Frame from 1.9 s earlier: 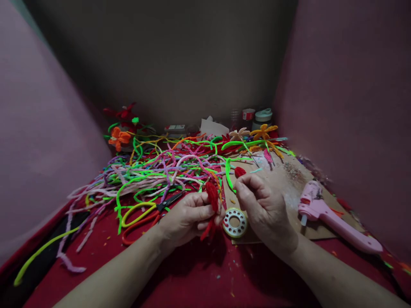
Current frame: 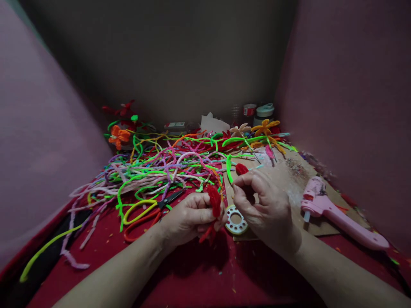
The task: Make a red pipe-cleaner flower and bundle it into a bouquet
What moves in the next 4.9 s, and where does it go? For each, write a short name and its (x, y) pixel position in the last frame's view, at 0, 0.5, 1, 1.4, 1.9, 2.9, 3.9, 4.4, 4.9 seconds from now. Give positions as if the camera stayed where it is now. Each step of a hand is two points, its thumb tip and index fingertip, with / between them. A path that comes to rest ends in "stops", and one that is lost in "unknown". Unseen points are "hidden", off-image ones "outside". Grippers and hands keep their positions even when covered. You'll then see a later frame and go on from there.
red pipe-cleaner petal bunch: (215, 201) (215, 201) (217, 200) (215, 198) (188, 168) (211, 193) stops
left hand: (220, 213)/(217, 220) (221, 211)/(219, 217) (222, 211)/(222, 217) (220, 208)/(220, 214) (195, 173)/(196, 174) (198, 193)/(207, 188) stops
right hand: (239, 188)/(233, 193) (233, 188)/(232, 191) (235, 179)/(243, 185) (238, 173)/(243, 180) (249, 160)/(247, 177) (240, 171)/(245, 185) (244, 168)/(255, 188) (232, 185)/(230, 193) (229, 197)/(221, 199)

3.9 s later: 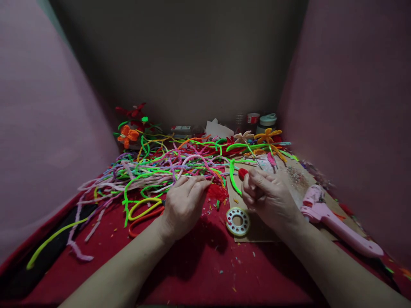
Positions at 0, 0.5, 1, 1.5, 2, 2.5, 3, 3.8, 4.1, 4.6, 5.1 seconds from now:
red pipe-cleaner petal bunch: (216, 192) (217, 193) (216, 193) (218, 193) (213, 185) (190, 167) (173, 161) (184, 163) (191, 172) (206, 175) (207, 171)
single red pipe-cleaner petal: (243, 174) (243, 174) (243, 174) (243, 174) (243, 174) (243, 174) (243, 174) (244, 176) (247, 170) (237, 171) (223, 165)
left hand: (205, 191)/(212, 186) (205, 192)/(213, 187) (205, 191)/(213, 188) (206, 191)/(213, 189) (204, 187)/(210, 186) (199, 174)/(196, 174) (183, 165)/(180, 164) (197, 170)/(193, 171) (206, 178)/(205, 182) (218, 184)/(218, 186) (215, 183)/(211, 186)
right hand: (249, 170)/(258, 190) (236, 185)/(235, 194) (233, 197)/(226, 198) (245, 188)/(239, 190) (239, 182)/(244, 192) (264, 164)/(267, 173) (251, 172)/(255, 171) (248, 178)/(253, 183) (252, 179)/(249, 181) (234, 189)/(232, 186) (218, 177)/(219, 176)

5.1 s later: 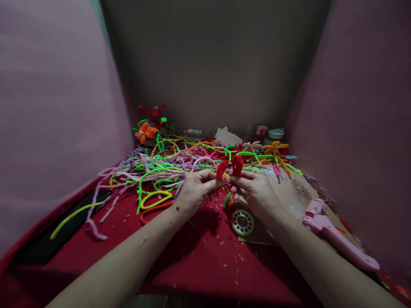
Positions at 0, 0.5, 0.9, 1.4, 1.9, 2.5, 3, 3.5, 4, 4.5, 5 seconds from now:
red pipe-cleaner petal bunch: (222, 170) (225, 172) (230, 177) (227, 178) (229, 180) (232, 177) (244, 172) stops
left hand: (228, 182)/(223, 184) (229, 184)/(224, 187) (228, 188)/(227, 191) (220, 188)/(225, 192) (221, 195)/(226, 198) (223, 195)/(227, 196) (205, 177)/(208, 181) (208, 191)/(206, 195) (227, 196)/(228, 202) (225, 199)/(225, 206) (225, 199)/(223, 207)
right hand: (231, 177)/(230, 176) (228, 182)/(224, 181) (228, 185)/(222, 187) (226, 190)/(219, 189) (227, 193)/(220, 193) (227, 188)/(220, 188) (237, 180)/(235, 183) stops

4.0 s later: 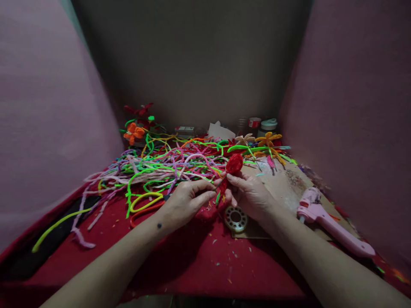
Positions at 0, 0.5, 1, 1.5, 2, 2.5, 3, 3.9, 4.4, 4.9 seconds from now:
red pipe-cleaner petal bunch: (234, 167) (235, 167) (236, 167) (238, 167) (233, 172) (233, 173) (230, 171) (229, 168) (220, 173) (218, 174)
left hand: (216, 193)/(218, 199) (215, 196)/(216, 203) (215, 196)/(214, 205) (216, 198)/(213, 206) (218, 195)/(214, 190) (220, 197)/(222, 179) (219, 195)/(221, 178) (221, 198)/(220, 180) (219, 186)/(223, 188) (219, 188)/(222, 191)
right hand: (226, 177)/(224, 179) (228, 175)/(222, 179) (227, 176)/(225, 181) (229, 174)/(228, 176) (222, 180)/(221, 181) (222, 183)/(219, 182) (222, 181)/(221, 182) (223, 176)/(219, 183) (218, 186)/(216, 194) (217, 188)/(216, 195)

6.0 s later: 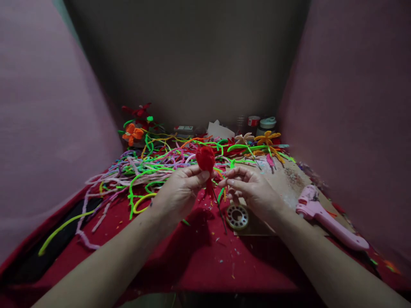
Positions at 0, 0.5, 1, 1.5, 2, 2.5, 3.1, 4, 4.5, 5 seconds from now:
red pipe-cleaner petal bunch: (205, 161) (206, 169) (200, 167) (205, 171) (207, 170) (204, 171) (209, 177) (207, 175) (217, 181) (222, 184)
round white wire spool: (237, 216) (237, 213) (229, 201) (225, 201) (226, 205) (224, 203) (228, 206) (228, 206) hidden hidden
thin dark green stem wire: (221, 216) (193, 214) (200, 233) (208, 235) (206, 233) (197, 232) (198, 240) (201, 239) (198, 237) (191, 243)
left hand: (216, 174)/(217, 172) (212, 181)/(208, 186) (208, 180)/(213, 182) (211, 183)/(213, 186) (213, 186)/(211, 185) (208, 185)/(210, 186) (215, 191)/(218, 187) (214, 190)/(214, 189) (219, 192)/(216, 200) (221, 194)/(217, 199)
right hand: (226, 182)/(230, 179) (236, 221)/(225, 201) (227, 204)/(233, 176) (219, 207)/(224, 180) (223, 208)/(229, 203) (224, 211)/(229, 180) (223, 212)/(224, 184) (222, 205)/(214, 210) (223, 192)/(220, 209) (220, 194)/(223, 209)

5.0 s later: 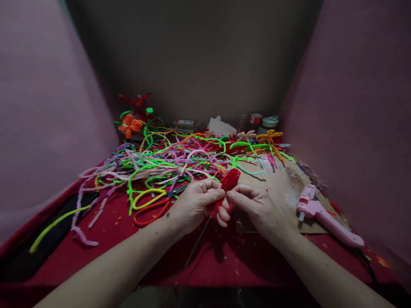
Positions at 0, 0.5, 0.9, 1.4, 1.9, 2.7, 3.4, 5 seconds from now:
red pipe-cleaner petal bunch: (229, 181) (231, 183) (231, 184) (234, 187) (236, 187) (239, 184) (240, 182) (235, 181)
left hand: (228, 191)/(224, 196) (229, 193)/(223, 194) (229, 192)/(224, 195) (229, 196)/(228, 202) (231, 196)/(228, 203) (227, 202)/(228, 189) (226, 197)/(228, 199) (224, 200)/(229, 200)
right hand: (228, 191)/(229, 206) (232, 197)/(230, 211) (231, 204)/(227, 207) (232, 198)/(228, 210) (231, 198)/(224, 201) (232, 194)/(230, 192) (232, 197)/(230, 188) (231, 195)/(229, 201)

